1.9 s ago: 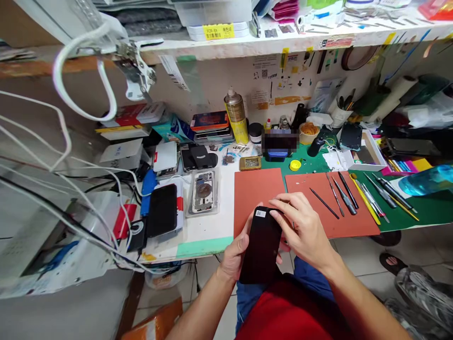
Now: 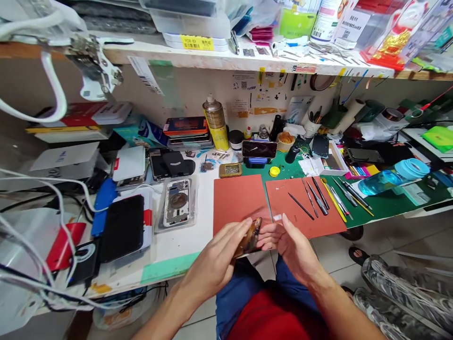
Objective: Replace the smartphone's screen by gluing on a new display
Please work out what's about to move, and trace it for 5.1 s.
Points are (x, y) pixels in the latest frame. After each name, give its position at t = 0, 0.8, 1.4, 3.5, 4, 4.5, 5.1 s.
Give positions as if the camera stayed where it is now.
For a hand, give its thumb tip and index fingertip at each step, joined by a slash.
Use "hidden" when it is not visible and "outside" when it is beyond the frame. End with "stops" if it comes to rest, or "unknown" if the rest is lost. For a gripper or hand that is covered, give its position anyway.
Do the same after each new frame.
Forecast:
new phone display with yellow backing: (248, 239) (239, 230) (221, 234) (211, 238) (217, 238) (224, 239) (247, 256)
clear protective film with white label: (259, 216) (264, 223) (257, 227) (285, 199) (338, 155) hidden hidden
right hand: (282, 213)/(264, 230) (267, 237)/(265, 221) (258, 240)/(261, 230) (302, 207)/(303, 213) (351, 160)/(345, 162) (352, 168)/(346, 172) (260, 224)/(257, 224)

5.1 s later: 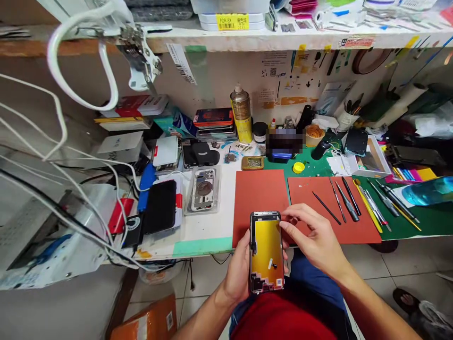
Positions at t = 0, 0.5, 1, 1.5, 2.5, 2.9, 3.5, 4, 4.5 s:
new phone display with yellow backing: (266, 251) (254, 234) (254, 230) (254, 229) (235, 265) (235, 275) (236, 254) (241, 245) (256, 244)
left hand: (252, 228)/(282, 235) (236, 215)/(268, 219) (236, 213)/(266, 215) (235, 213)/(266, 214) (218, 283)/(253, 234) (220, 262)/(252, 236) (221, 262)/(251, 229) (224, 265)/(254, 226) (239, 242)/(253, 230)
right hand: (283, 222)/(279, 221) (283, 257)/(285, 250) (277, 258)/(273, 248) (278, 257)/(273, 250) (276, 247)/(271, 242) (276, 246)/(268, 239) (274, 243)/(267, 237) (272, 240)/(267, 243) (271, 224)/(263, 216)

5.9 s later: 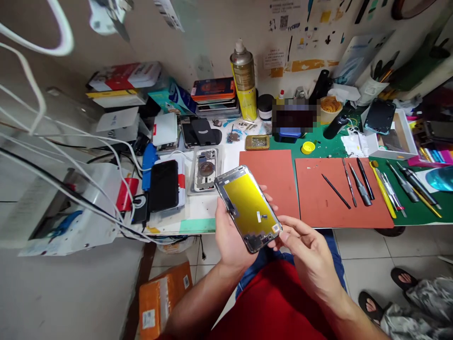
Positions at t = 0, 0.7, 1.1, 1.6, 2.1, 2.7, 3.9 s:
new phone display with yellow backing: (248, 208) (250, 207) (251, 208) (251, 207) (251, 209) (259, 210) (272, 219)
clear backing film: (248, 208) (250, 207) (251, 208) (251, 207) (251, 209) (260, 210) (276, 217)
left hand: (222, 194)/(261, 187) (225, 195)/(262, 189) (226, 196)/(261, 188) (226, 194)/(262, 189) (226, 196)/(265, 192) (240, 192)/(276, 196) (255, 196)/(290, 201)
right hand: (283, 233)/(276, 221) (279, 233)/(273, 229) (279, 232)/(273, 228) (279, 233)/(273, 226) (280, 234)/(275, 229) (283, 235)/(277, 232) (297, 219)/(295, 224)

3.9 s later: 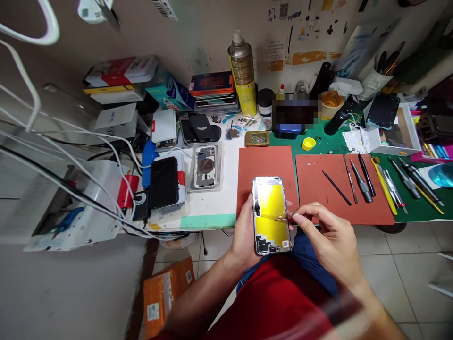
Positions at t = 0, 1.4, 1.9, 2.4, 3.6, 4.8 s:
new phone display with yellow backing: (271, 215) (252, 209) hidden hidden (278, 225) (284, 209)
clear backing film: (275, 213) (364, 189) (427, 141) hidden hidden hidden
left hand: (254, 192)/(288, 198) (248, 195)/(260, 191) unknown
right hand: (296, 216)/(294, 220) (387, 195)/(368, 191) outside (380, 180)/(360, 192) (297, 238)/(289, 238) (293, 217)/(292, 205)

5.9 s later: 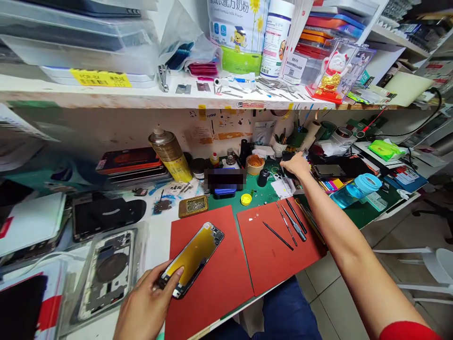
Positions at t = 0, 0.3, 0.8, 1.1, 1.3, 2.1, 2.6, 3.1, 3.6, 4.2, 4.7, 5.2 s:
new phone display with yellow backing: (191, 260) (196, 257) (199, 247) stops
old black phone display: (289, 161) (264, 221) (228, 317) (228, 316) (233, 311) (236, 302) (233, 301) (236, 300) (246, 308) outside outside outside
yellow toothbrush: (310, 222) (310, 222) (310, 222) (310, 222) (310, 222) (308, 215) (311, 217) (311, 236) (312, 277) (340, 261) outside outside
left hand: (187, 270)/(176, 265) (189, 274)/(181, 260) (191, 302)/(229, 271) (189, 311)/(233, 274) (196, 305)/(238, 272) (200, 299)/(230, 265) (193, 304)/(226, 264) (197, 304)/(227, 261) (207, 321)/(237, 271) (307, 333)/outside (340, 330)/outside (357, 332)/(364, 337)
right hand: (282, 162)/(294, 155) (261, 239)/(277, 197) (301, 271)/(298, 261) (320, 238)/(320, 237) (318, 235)/(318, 233) (313, 226)/(317, 228) (321, 227)/(320, 227) unknown

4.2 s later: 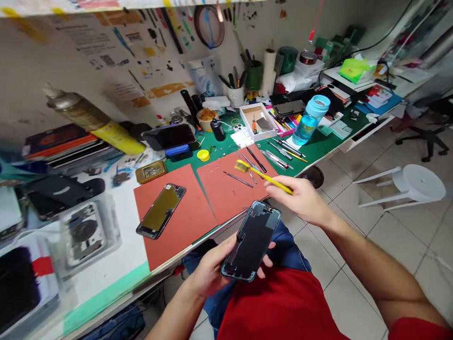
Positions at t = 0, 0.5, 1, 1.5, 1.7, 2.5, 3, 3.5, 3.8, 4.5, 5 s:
old black phone display: (251, 241) (294, 238) (308, 241) (311, 240) (311, 240) (313, 239) (307, 236) (306, 234) (304, 236) stops
yellow toothbrush: (265, 178) (312, 240) (341, 230) (337, 228) (337, 226) (335, 233) (326, 227) (330, 234) (321, 236) (318, 242) (328, 233)
left hand: (239, 234)/(268, 239) (285, 232)/(298, 237) (299, 230)/(309, 233) (304, 230)/(314, 233) (303, 230)/(313, 234) (305, 229)/(314, 231) (301, 229)/(309, 232) (299, 228)/(307, 232) (297, 227)/(304, 228) (295, 223)/(308, 230) (294, 225)/(305, 232)
right hand: (273, 193)/(273, 193) (323, 253)/(315, 246) (339, 248)/(335, 239) (337, 246)/(334, 238) (337, 246)/(335, 238) (338, 247)/(335, 240) (333, 248)/(331, 239) (332, 253)/(330, 244) (332, 253)/(331, 244) (333, 254)/(330, 244) (328, 251)/(330, 241)

